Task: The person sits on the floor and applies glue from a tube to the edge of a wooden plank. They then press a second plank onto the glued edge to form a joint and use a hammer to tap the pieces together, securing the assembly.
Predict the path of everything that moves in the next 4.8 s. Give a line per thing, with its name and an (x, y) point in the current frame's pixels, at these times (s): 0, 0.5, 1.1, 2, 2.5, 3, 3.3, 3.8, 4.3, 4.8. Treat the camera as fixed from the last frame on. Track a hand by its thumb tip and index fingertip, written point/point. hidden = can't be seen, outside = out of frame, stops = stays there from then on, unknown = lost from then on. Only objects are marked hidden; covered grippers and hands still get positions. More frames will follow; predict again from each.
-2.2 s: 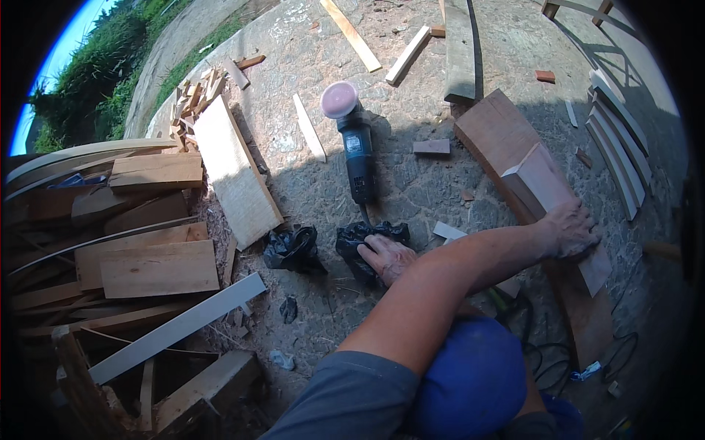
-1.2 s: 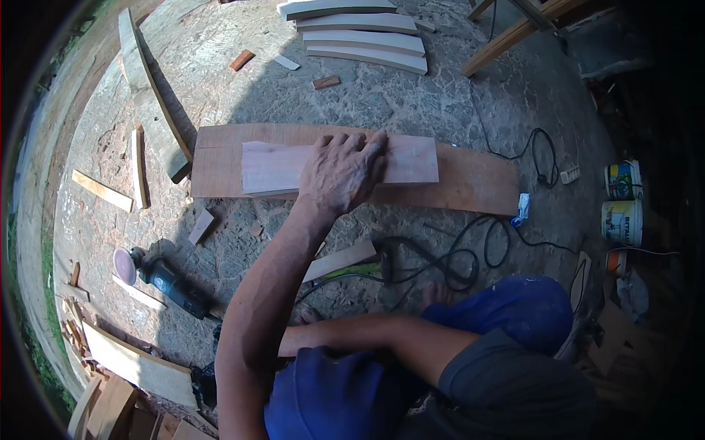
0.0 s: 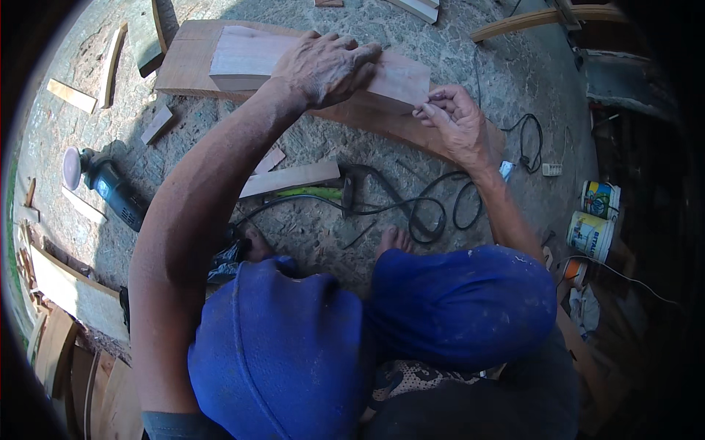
hammer with green handle: (322, 195) (322, 195) (322, 195) (322, 195) (322, 195) (322, 195) (322, 195) (322, 195) (362, 217) (468, 229)
narrow wooden offcut: (290, 178) (290, 178) (290, 178) (290, 178) (290, 178) (290, 178) (290, 178) (290, 178) (304, 176) (304, 174)
small metal nail: (424, 102) (413, 100) (409, 103) (421, 90) hidden hidden hidden hidden hidden hidden
left hand: (368, 69)/(372, 46) (371, 68)/(370, 51) (373, 65)/(374, 43) (362, 69)/(370, 46) (362, 77)/(393, 67) (403, 97)/(405, 91) (400, 96)/(401, 90) (389, 90)/(394, 85) stops
right hand: (428, 102)/(426, 99) (414, 105)/(419, 101) (410, 109)/(415, 104) (428, 93)/(431, 89) (414, 102)/(418, 98) (416, 106)/(412, 92) (413, 129)/(415, 114) (314, 203)/(313, 197) (370, 232)/(370, 217) (434, 212)/(432, 197)

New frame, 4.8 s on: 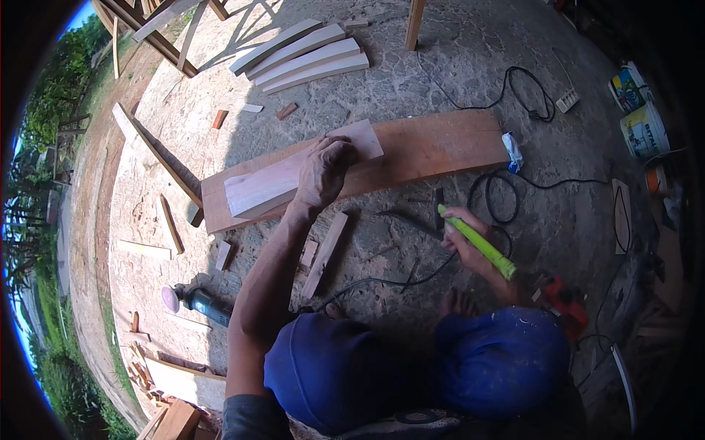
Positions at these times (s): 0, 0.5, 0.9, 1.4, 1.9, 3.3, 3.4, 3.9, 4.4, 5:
hammer with green handle: (465, 231) (439, 192) (402, 157) (379, 155) (383, 155) (372, 157) (371, 154) (376, 149) (377, 154) (373, 161)
right hand: (448, 229)/(443, 217) (436, 219)/(435, 182) (428, 203)/(421, 164) (426, 207)/(407, 170) (422, 202)/(408, 166) (423, 203)/(400, 166) (423, 201)/(402, 161) (426, 198)/(410, 156) (425, 199)/(408, 160) (424, 205)/(402, 172)

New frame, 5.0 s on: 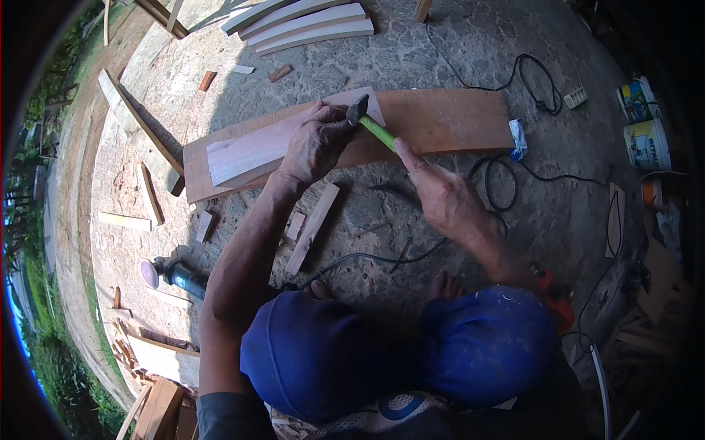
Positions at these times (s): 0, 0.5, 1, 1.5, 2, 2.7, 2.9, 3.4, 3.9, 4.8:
hammer with green handle: (381, 133) (393, 117) (359, 94) (353, 87) (375, 101) (382, 105) (378, 102) (361, 88) (359, 88) (405, 114)
left hand: (350, 138)/(359, 128) (352, 135)/(359, 122) (346, 134)/(356, 122) (229, 171)/(202, 148) (213, 191)/(215, 163) (216, 186)/(212, 158) (213, 189)/(215, 164) (211, 191)/(216, 167) (213, 185)/(196, 159) (329, 144)/(335, 94)
right hand: (426, 185)/(406, 148) (424, 169)/(408, 128) (388, 127)/(371, 113) (378, 126)/(365, 110) (379, 131)/(369, 108) (384, 129)/(377, 113) (380, 130)/(372, 113) (378, 128)/(370, 113) (378, 130)/(369, 115) (382, 141)/(382, 129)

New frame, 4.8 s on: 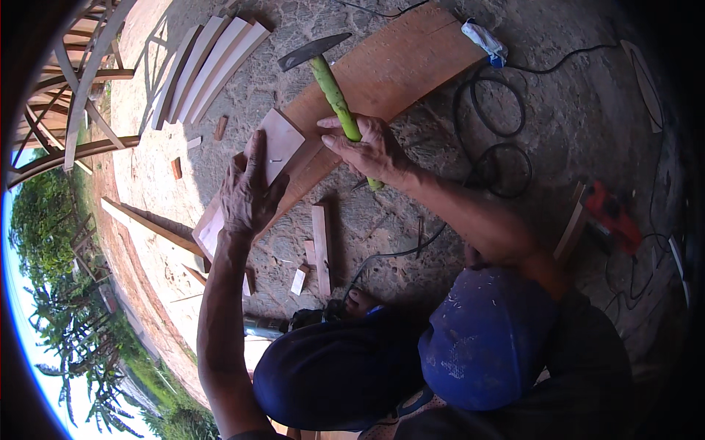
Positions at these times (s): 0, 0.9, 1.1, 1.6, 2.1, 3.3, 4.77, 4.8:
hammer with green handle: (335, 99) (302, 113) (303, 116) (312, 110) (332, 117) (668, 318) (316, 148) (311, 147)
left hand: (284, 177)/(257, 132) (288, 174)/(262, 132) (289, 176)/(267, 134) (290, 174)/(270, 133) (290, 175)/(269, 134) (295, 167)/(275, 130) stops
right hand: (327, 145)/(324, 128) (315, 141)/(315, 126) (314, 143)/(315, 128) (327, 143)/(320, 127) (344, 154)/(334, 139) (338, 208)/(252, 135) (368, 173)/(327, 142) (367, 175)/(324, 144)

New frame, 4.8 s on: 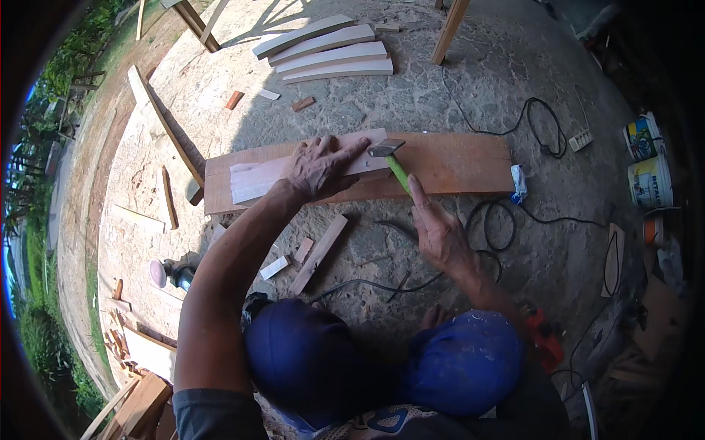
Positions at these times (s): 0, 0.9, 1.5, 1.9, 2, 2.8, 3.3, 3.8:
pale curved wooden plank pair: (311, 167) (311, 167) (311, 167) (311, 167) (311, 167) (307, 174) (303, 173) (348, 132)
hammer with green handle: (400, 173) (398, 155) (396, 179) (384, 169) (373, 117) (365, 121) (376, 130) (434, 136)
left hand: (354, 178)/(364, 141) (358, 186)/(368, 149) (355, 178)/(367, 140) (356, 182)/(365, 143) (355, 178)/(358, 134) (252, 204)/(250, 197) (261, 196)/(252, 182) (332, 141)/(246, 128)
right hand: (419, 215)/(414, 178) (425, 208)/(423, 169) (432, 209)/(412, 174) (415, 198)/(403, 159) (384, 154)/(389, 141) (376, 145)/(375, 133) (383, 150)/(383, 130) (425, 156)/(430, 141)

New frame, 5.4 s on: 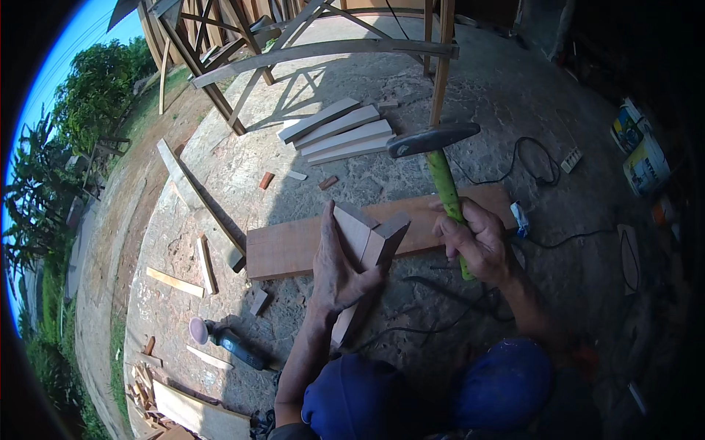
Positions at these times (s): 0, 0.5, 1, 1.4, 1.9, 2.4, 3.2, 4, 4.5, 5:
pale curved wooden plank pair: (366, 258) (372, 265) (373, 267) (369, 271) (376, 274) (370, 273) (338, 229) (365, 251) (340, 220) (367, 183)
hammer with green handle: (445, 185) (470, 194) (431, 224) (493, 187) (500, 188) (537, 160) (477, 243) (437, 261) (447, 242) (464, 236)
left hand: (382, 264)/(326, 201) (389, 283)/(354, 214) (387, 284)/(361, 213) (389, 287)/(361, 214) (394, 289)/(372, 217) (388, 286)/(371, 214) (269, 179)/(271, 167) (292, 222)/(309, 213) (267, 195)/(253, 183) (379, 200)/(298, 159)
right hand: (444, 226)/(436, 216) (481, 221)/(486, 178) (461, 244)/(454, 203) (456, 236)/(448, 201) (471, 245)/(472, 206) (521, 201)/(521, 161) (461, 257)/(459, 239) (415, 289)/(422, 240) (439, 256)/(443, 229) (457, 250)/(453, 236)

